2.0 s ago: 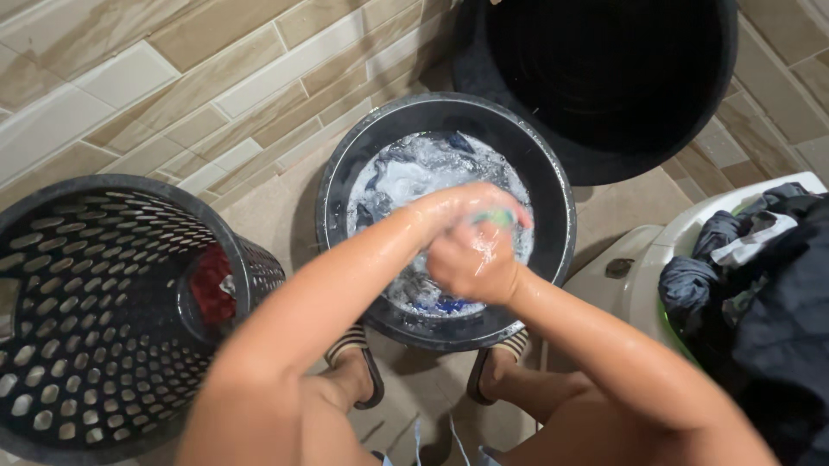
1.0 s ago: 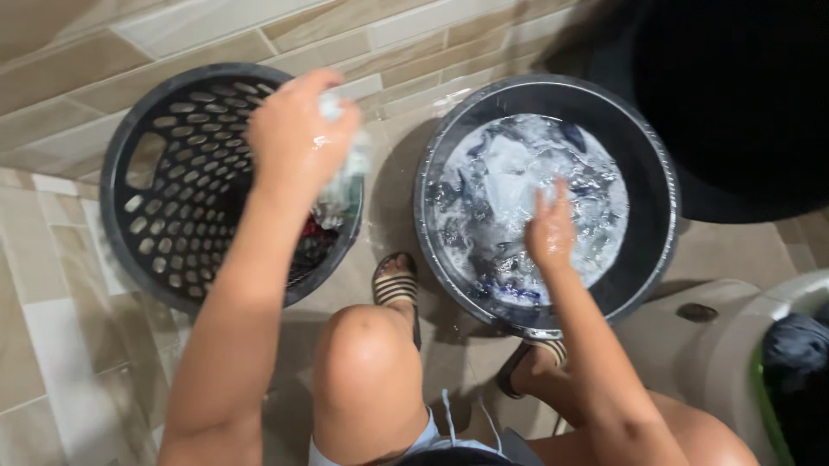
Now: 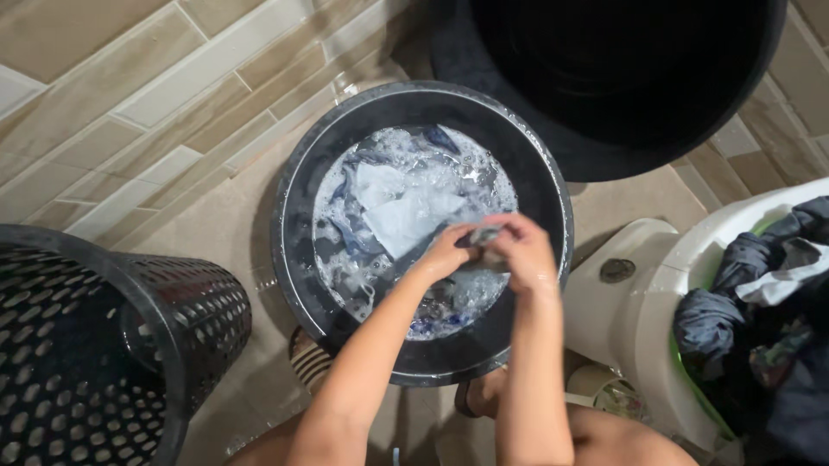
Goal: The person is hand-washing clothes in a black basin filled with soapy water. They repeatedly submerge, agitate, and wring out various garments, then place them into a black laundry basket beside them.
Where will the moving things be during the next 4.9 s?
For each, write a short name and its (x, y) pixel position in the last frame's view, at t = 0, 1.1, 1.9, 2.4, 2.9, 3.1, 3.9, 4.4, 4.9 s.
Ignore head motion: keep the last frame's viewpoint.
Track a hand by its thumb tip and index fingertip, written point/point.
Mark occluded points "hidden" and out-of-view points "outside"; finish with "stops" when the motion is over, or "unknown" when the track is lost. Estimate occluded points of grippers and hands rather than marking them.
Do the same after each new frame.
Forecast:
white and blue floral garment: (487, 246) (457, 246) (508, 214) (481, 284) (414, 255) (254, 247) (129, 361) stops
gray garment with blue and white panels: (448, 321) (448, 321) (448, 321) (448, 321) (448, 321) (448, 321) (448, 321) (423, 293) (432, 261)
left hand: (475, 254)/(477, 228) (465, 264)/(467, 223) (504, 227)/(500, 190) (522, 274)/(505, 290) (412, 244)/(410, 244) (179, 242)/(168, 225) (406, 267)/(404, 265) (433, 245)/(418, 250) (447, 261)/(411, 219)
right hand: (491, 244)/(487, 222) (460, 241)/(465, 234) (562, 217)/(534, 214) (432, 370)/(421, 358) (364, 320)/(347, 313) (371, 281)/(352, 261) (427, 296)/(430, 284) (440, 281)/(437, 272) (418, 274)/(416, 254)

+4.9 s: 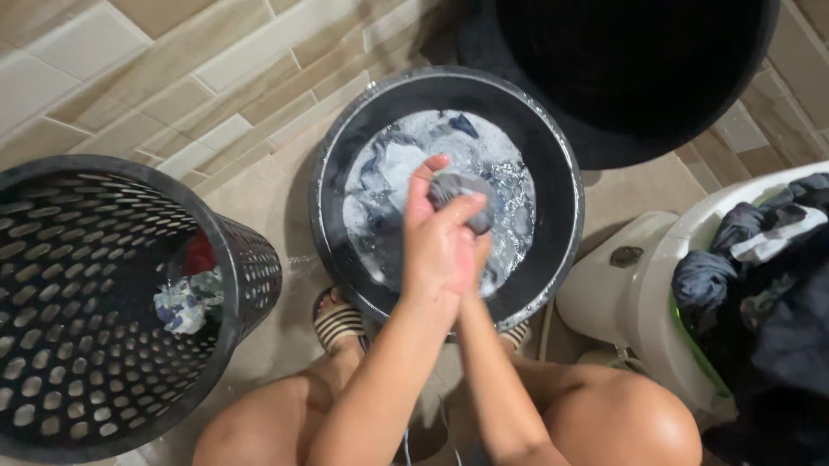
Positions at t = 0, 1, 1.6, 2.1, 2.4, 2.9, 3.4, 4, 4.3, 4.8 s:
gray garment with blue and white panels: (460, 203) (462, 259) (483, 227) (604, 161) (507, 173) (508, 187) (483, 200) (470, 221) (250, 179) (173, 260)
left hand: (474, 198)/(445, 164) (423, 268)/(414, 257) (501, 215)/(484, 210) (501, 206)/(498, 149) (526, 217)/(531, 154) (481, 158)/(494, 139) (500, 157)/(493, 187) (471, 224)/(462, 210) (223, 131)/(196, 103) (294, 177)/(289, 158)
right hand: (440, 234)/(440, 218) (447, 252)/(443, 235) (479, 219)/(487, 186) (701, 181)/(692, 150) (550, 223)/(529, 224) (608, 190)/(546, 174) (432, 259)/(427, 253) (411, 289)/(395, 274) (230, 291)/(219, 257) (344, 227)/(341, 216)

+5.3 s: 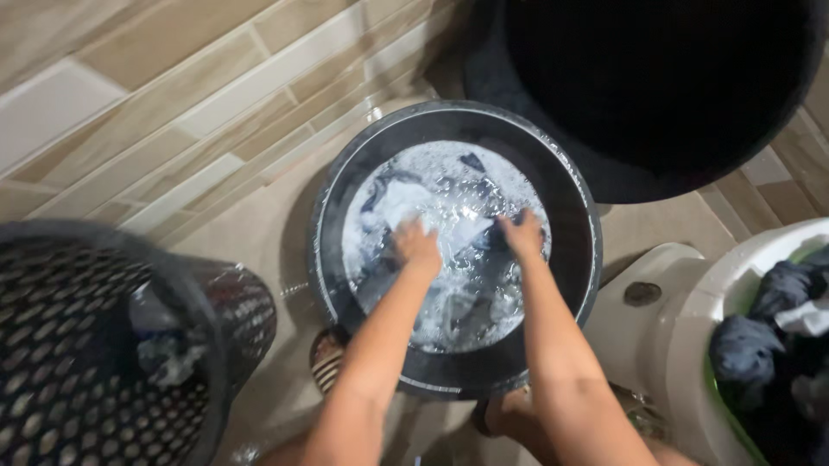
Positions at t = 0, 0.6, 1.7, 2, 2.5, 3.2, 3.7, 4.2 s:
denim shorts with brown waist patch: (447, 227) (446, 284) (471, 270) (461, 252) (454, 274) (446, 251) (439, 241) (428, 265)
left hand: (434, 247)/(435, 231) (445, 324)/(442, 318) (413, 203)/(403, 202) (419, 237)/(386, 214) (422, 266)/(416, 260) (352, 271)/(348, 242) (443, 259)/(423, 238) (414, 309)/(414, 278)
right hand: (497, 214)/(527, 205) (465, 261)/(476, 253) (572, 311)/(600, 317) (527, 265)/(540, 254) (487, 259)/(494, 243) (547, 215)/(542, 207) (473, 249)/(460, 246) (434, 252)/(425, 238)

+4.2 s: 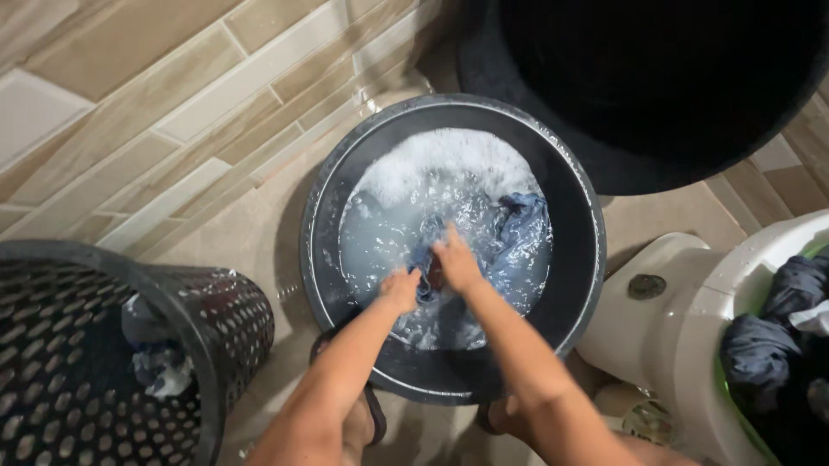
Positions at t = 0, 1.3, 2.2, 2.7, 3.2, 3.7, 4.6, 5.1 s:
denim shorts with brown waist patch: (431, 265) (533, 210) (496, 231) (448, 221) (451, 210) (548, 206) (491, 302) (464, 296)
left hand: (419, 309)/(417, 278) (582, 241)/(572, 175) (415, 159)/(436, 176) (448, 181)/(441, 177) (352, 171)/(382, 166) (464, 171)/(461, 143) (539, 264)/(531, 245) (495, 268)/(498, 250)
right hand: (438, 252)/(428, 238) (674, 218)/(646, 132) (591, 218)/(562, 205) (438, 307)/(434, 292) (456, 311)/(496, 262) (666, 190)/(660, 178) (455, 392)/(447, 380) (433, 372)/(419, 353)

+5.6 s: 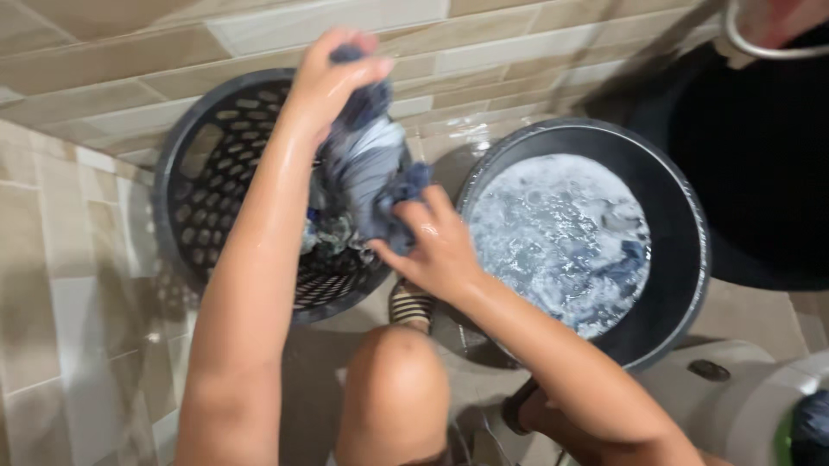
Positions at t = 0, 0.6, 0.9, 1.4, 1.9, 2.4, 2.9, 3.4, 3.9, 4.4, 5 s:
denim shorts with brown waist patch: (365, 162) (320, 190) stops
plain gray garment: hidden hidden (590, 308) (522, 298) (523, 290) (754, 324) (628, 305) (607, 247) (656, 246) (583, 309) (476, 190)
left hand: (382, 71)/(372, 53) (529, 187)/(537, 174) (539, 267)/(540, 262) (493, 323)/(495, 300) (505, 310)/(513, 273) (615, 268)/(631, 249) (629, 301)/(664, 284) (625, 199)/(632, 210) (662, 203)/(654, 202) (628, 303)/(622, 296) (516, 146)/(504, 128)
right hand: (376, 243)/(397, 211) (510, 238)/(515, 230) (610, 283)/(650, 274) (547, 288)/(554, 276) (534, 275)/(534, 275) outside (661, 281)/(632, 271) (668, 274)/(628, 240) (714, 253)/(712, 240) (551, 339)/(557, 335) (453, 242)/(489, 224)

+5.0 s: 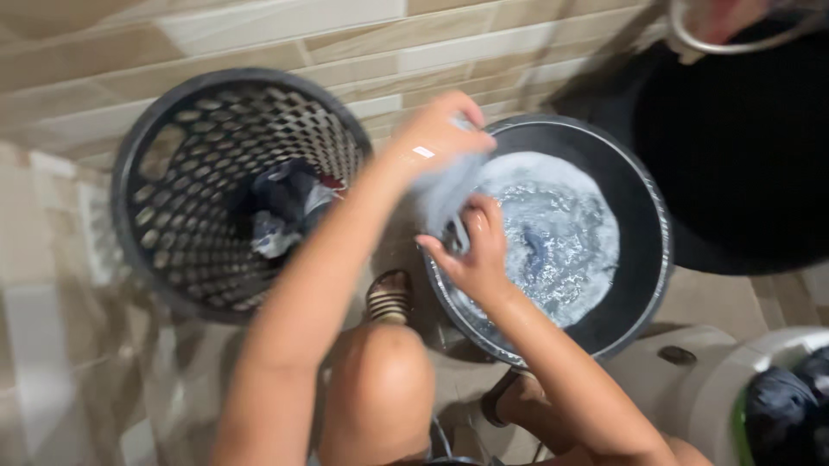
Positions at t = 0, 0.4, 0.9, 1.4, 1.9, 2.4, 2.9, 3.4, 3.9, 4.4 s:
plain gray garment: (447, 188) (283, 242) stops
blue denim garment with white waistband: (538, 250) (538, 250) (538, 250) (527, 274) (561, 243) (576, 228) (556, 220) (526, 247) (626, 244) (725, 259)
left hand: (482, 144)/(471, 127) (405, 136)/(400, 121) (484, 271)/(482, 238) (485, 289)/(480, 269) (506, 248)/(517, 256) (512, 213)/(501, 196) (488, 256)/(488, 234) (478, 235)/(476, 235) (459, 184)/(485, 185) (606, 211)/(610, 216)
right hand: (423, 240)/(457, 222) (411, 223)/(416, 211) (553, 272)/(579, 284) (514, 283)/(523, 281) (482, 268)/(493, 278) (626, 219)/(621, 241) (510, 308)/(517, 282) (518, 327)/(518, 316) (652, 319)/(666, 314) (661, 252)/(667, 264)

